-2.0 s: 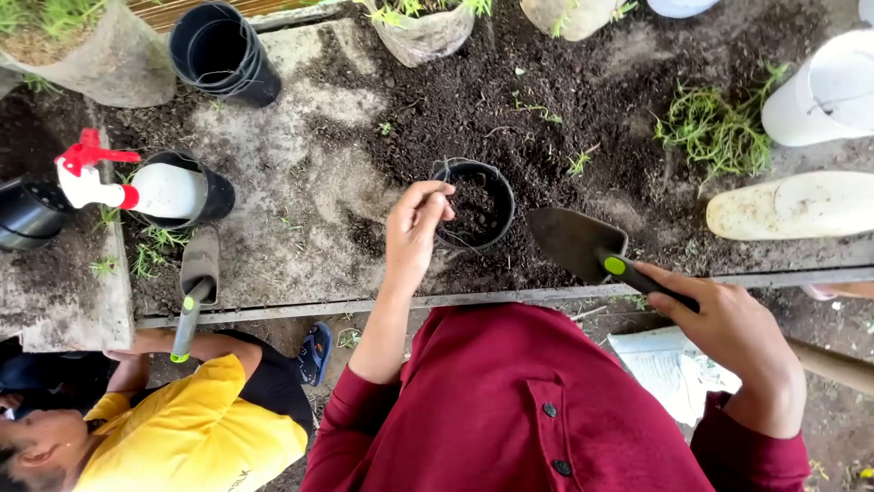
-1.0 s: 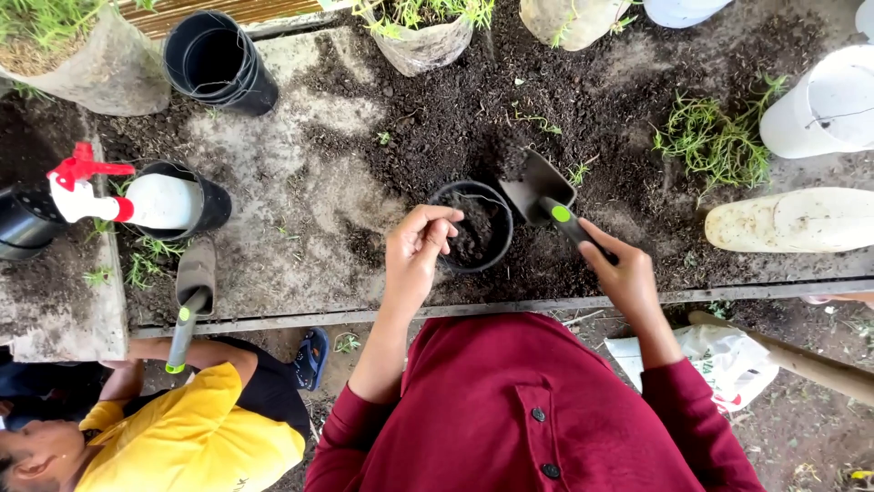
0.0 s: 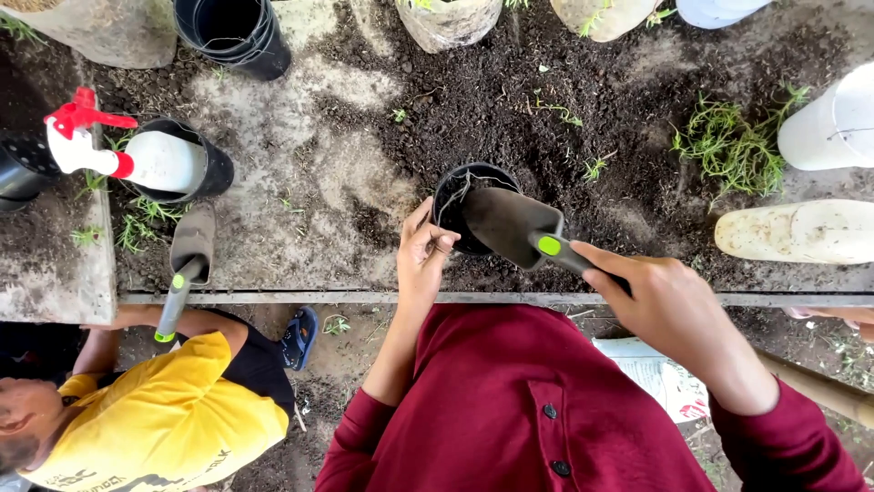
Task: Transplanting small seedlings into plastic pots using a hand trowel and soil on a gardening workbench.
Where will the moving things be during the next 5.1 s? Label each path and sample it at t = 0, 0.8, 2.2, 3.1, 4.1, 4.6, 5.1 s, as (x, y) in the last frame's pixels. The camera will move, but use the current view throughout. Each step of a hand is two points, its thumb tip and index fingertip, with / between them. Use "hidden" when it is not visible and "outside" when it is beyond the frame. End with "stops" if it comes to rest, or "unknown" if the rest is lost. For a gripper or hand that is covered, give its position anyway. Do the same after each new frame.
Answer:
hand trowel with black and green handle: (544, 242) (614, 252) (599, 239) (655, 252) (661, 202) (600, 232) (584, 226)
black plastic pot with soil and wire handle: (475, 208) (477, 210) (509, 198) (512, 201) (516, 192) (511, 198) (515, 201)
left hand: (451, 236)/(458, 239) (441, 247)/(446, 252) (491, 231)/(500, 233) (476, 229)/(482, 237) (485, 222)/(493, 226) stops
right hand: (588, 280)/(572, 241) (658, 289)/(647, 260) (654, 284)/(635, 247) (719, 308)/(703, 258) (717, 248)/(702, 225) (643, 301)/(633, 251) (664, 286)/(600, 256)

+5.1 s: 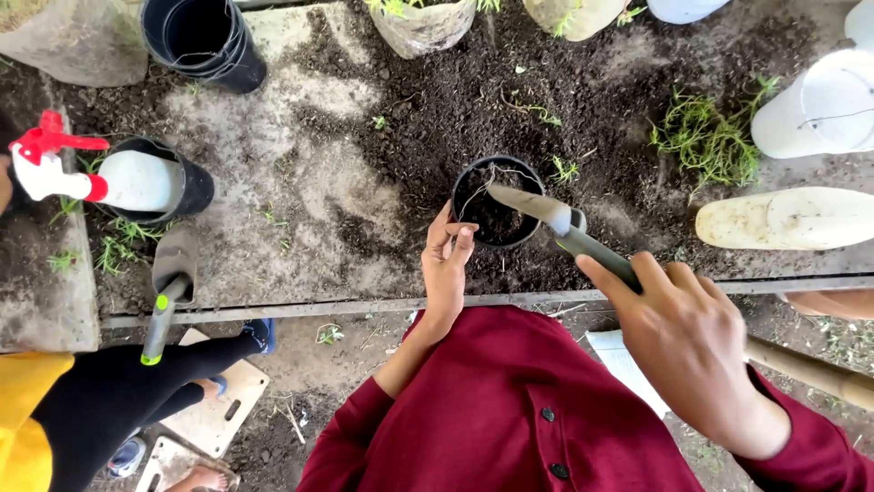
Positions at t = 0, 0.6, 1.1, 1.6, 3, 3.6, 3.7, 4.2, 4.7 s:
hand trowel with black and green handle: (567, 228) (618, 211) (586, 192) stops
black plastic pot with soil and wire handle: (498, 202) (502, 199) (505, 196) (504, 199) (519, 200) (519, 200) (519, 200) (501, 200) (502, 203)
small green seedling: hidden hidden hidden hidden (537, 201) (494, 183) (491, 187) (467, 221) (498, 217)
left hand: (468, 231)/(476, 230) (467, 222)/(474, 226) (466, 220)/(474, 226) (471, 231)/(472, 222) (536, 199)/(536, 197) (497, 198)/(502, 193) (495, 204)/(498, 201) (470, 220)/(468, 233) (489, 220)/(491, 218)
right hand: (649, 283)/(585, 256) (624, 262)/(637, 234) (718, 130)/(725, 103) (766, 94)/(777, 74) (562, 209)/(540, 203) (678, 152)/(692, 87) (677, 142)/(729, 59) (543, 201)/(538, 183) (555, 235)/(587, 188)

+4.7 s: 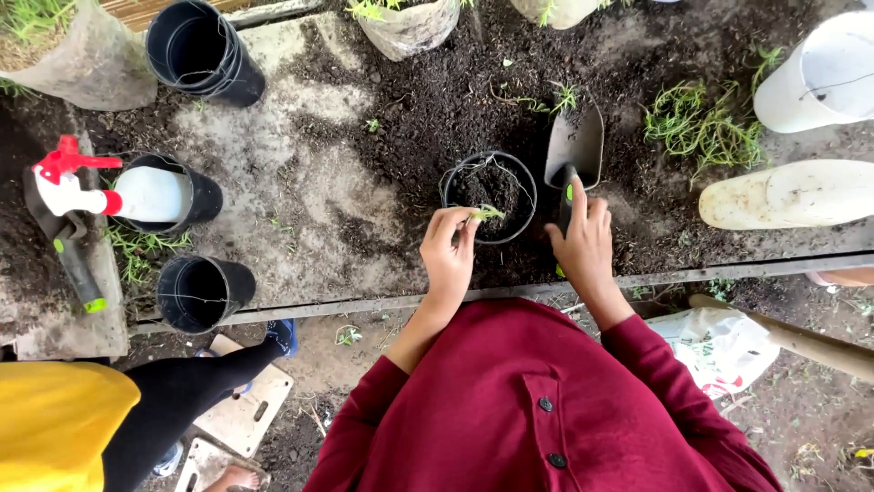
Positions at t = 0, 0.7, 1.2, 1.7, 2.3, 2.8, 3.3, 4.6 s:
hand trowel with black and green handle: (571, 180) (608, 150) (621, 179) (578, 166) (591, 188) (635, 195) (632, 216) (651, 255)
small green seedling: (486, 213) (458, 224) (459, 221) (495, 189) (490, 189) (512, 193) stops
left hand: (477, 217)/(479, 215) (452, 223)/(455, 221) (453, 221)/(456, 220) (484, 193)/(478, 195) (479, 195)/(475, 198) (501, 196)/(495, 197) (492, 194)/(490, 192) (493, 200)/(487, 201)
right hand: (550, 228)/(577, 179) (614, 182)/(615, 144) (637, 213)/(625, 175) (590, 202)/(578, 166) (674, 195)/(598, 191) (674, 235)/(642, 190) (652, 255)/(638, 208) (681, 300)/(658, 248)

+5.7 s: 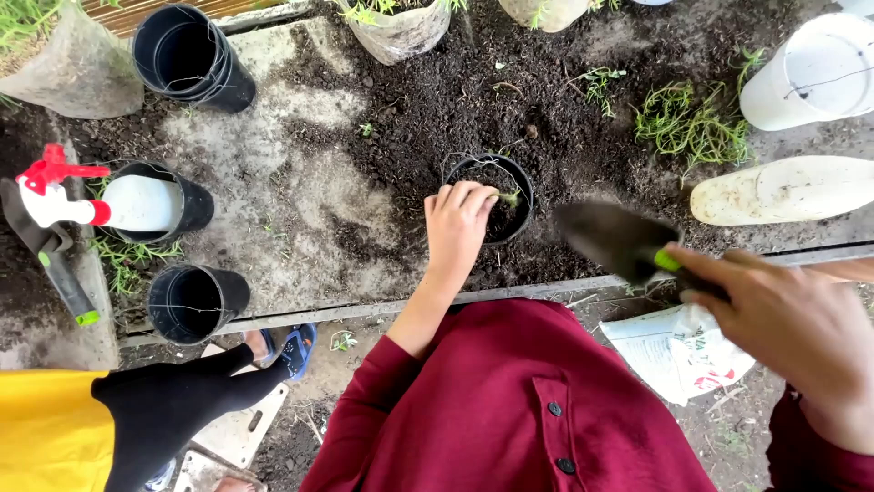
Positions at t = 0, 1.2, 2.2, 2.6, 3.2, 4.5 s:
hand trowel with black and green handle: (658, 257) (639, 181) (617, 207) stops
tangled bunch of green seedlings: (688, 124) (688, 124) (677, 103) (683, 117) (714, 112) (686, 126)
left hand: (491, 199)/(492, 190) (503, 205)/(488, 189) (513, 252)/(518, 235) (477, 261)/(487, 249) (483, 254)/(494, 243) (505, 197)/(506, 176)
right hand: (687, 298)/(672, 245) (655, 224)/(657, 178) (664, 111)/(677, 77) (678, 138)/(674, 126) (773, 92)/(840, 52) (703, 140)/(720, 89)

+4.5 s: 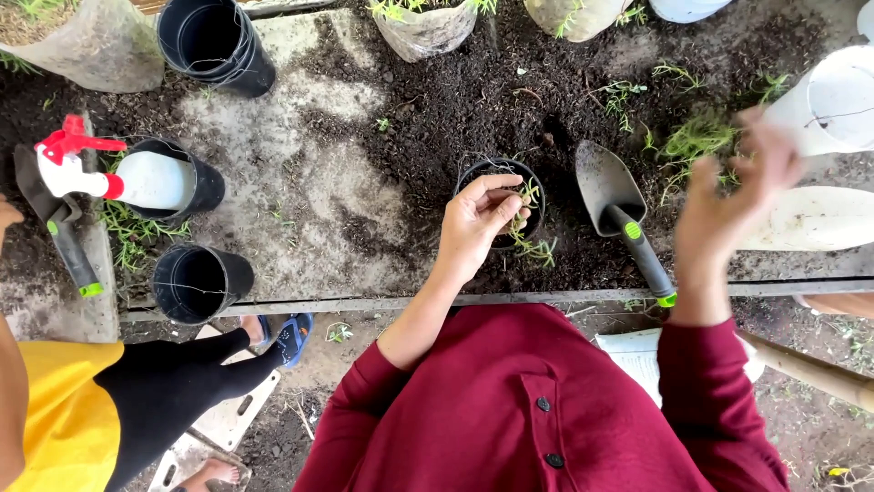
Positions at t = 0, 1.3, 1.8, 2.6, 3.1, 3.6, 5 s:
hand trowel with black and green handle: (627, 224) (627, 224) (636, 221) (615, 271) (553, 277) (577, 256) (610, 188)
small green seedling: (526, 230) (488, 240) (473, 229) (478, 237) (469, 230) (497, 214) (512, 215)
left hand: (518, 204)/(520, 183) (484, 239)/(484, 235) (469, 231)/(466, 230) (472, 239)/(473, 231) (461, 226)/(461, 225) (485, 210)/(489, 203) (492, 211)/(497, 205)
right hand: (720, 164)/(743, 114) (566, 273)/(577, 256) (711, 240)/(682, 259) (645, 336)/(687, 314) (569, 329)/(595, 312) (588, 314)/(625, 304) (657, 204)/(708, 186)

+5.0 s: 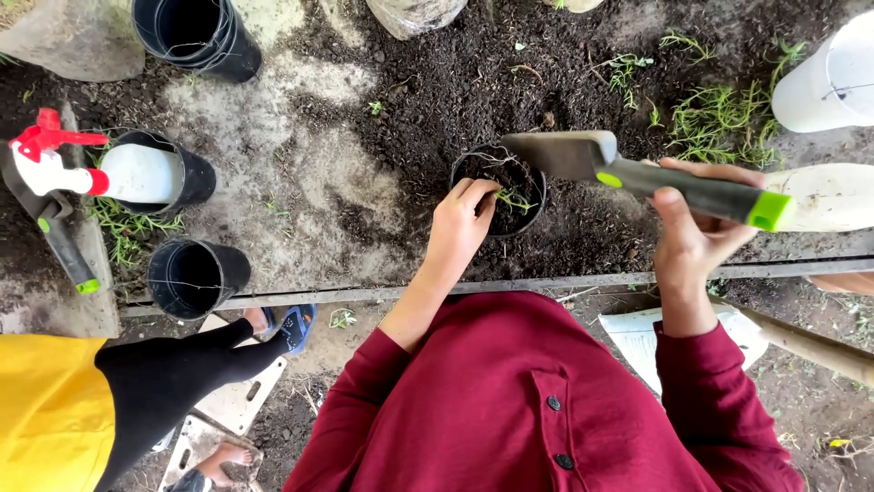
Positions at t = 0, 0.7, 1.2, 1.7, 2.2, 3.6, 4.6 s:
hand trowel with black and green handle: (615, 169) (599, 162) (677, 234) (620, 266) (605, 202) (587, 122) (675, 192)
small green seedling: (512, 200) (515, 199) (514, 191) (514, 191) (519, 196) (484, 192) (506, 189)
left hand: (491, 196)/(496, 190) (496, 197)/(495, 188) (494, 193)/(493, 187) (486, 191)/(491, 168) (497, 208)/(490, 167) (482, 191)/(483, 186) (495, 194)/(492, 178)
right hand: (664, 186)/(720, 166) (640, 190)/(679, 160) (764, 282)/(823, 269) (659, 322)/(708, 302) (642, 215)/(694, 209) (647, 107)/(658, 121) (770, 212)/(819, 211)

